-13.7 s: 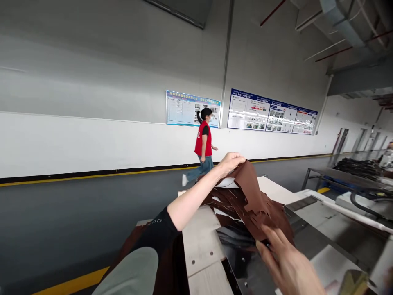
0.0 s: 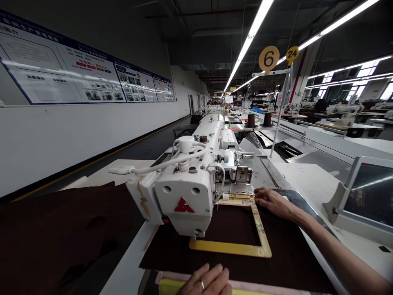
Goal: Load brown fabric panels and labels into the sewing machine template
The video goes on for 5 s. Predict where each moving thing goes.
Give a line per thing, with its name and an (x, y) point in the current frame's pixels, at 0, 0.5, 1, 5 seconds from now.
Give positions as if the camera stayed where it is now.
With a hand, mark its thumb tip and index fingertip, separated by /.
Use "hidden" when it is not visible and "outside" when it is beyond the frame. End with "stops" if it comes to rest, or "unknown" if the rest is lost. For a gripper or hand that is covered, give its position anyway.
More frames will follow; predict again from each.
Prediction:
right hand: (255, 199)/(255, 202) (255, 195)/(258, 196) (269, 197)/(270, 196) outside

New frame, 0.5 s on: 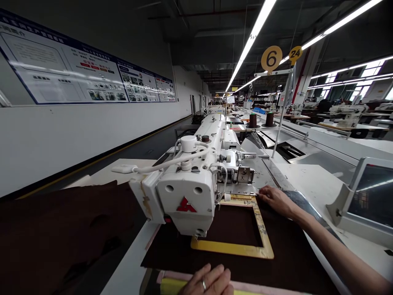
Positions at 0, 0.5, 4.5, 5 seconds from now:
right hand: (256, 195)/(260, 197) (271, 197)/(271, 197) outside unknown

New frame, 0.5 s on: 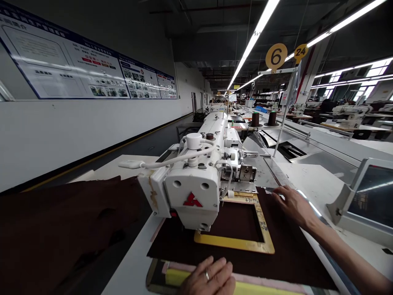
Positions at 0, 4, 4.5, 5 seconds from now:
small brown fabric piece with white label: hidden outside outside (296, 209)
right hand: (273, 195)/(274, 195) outside unknown

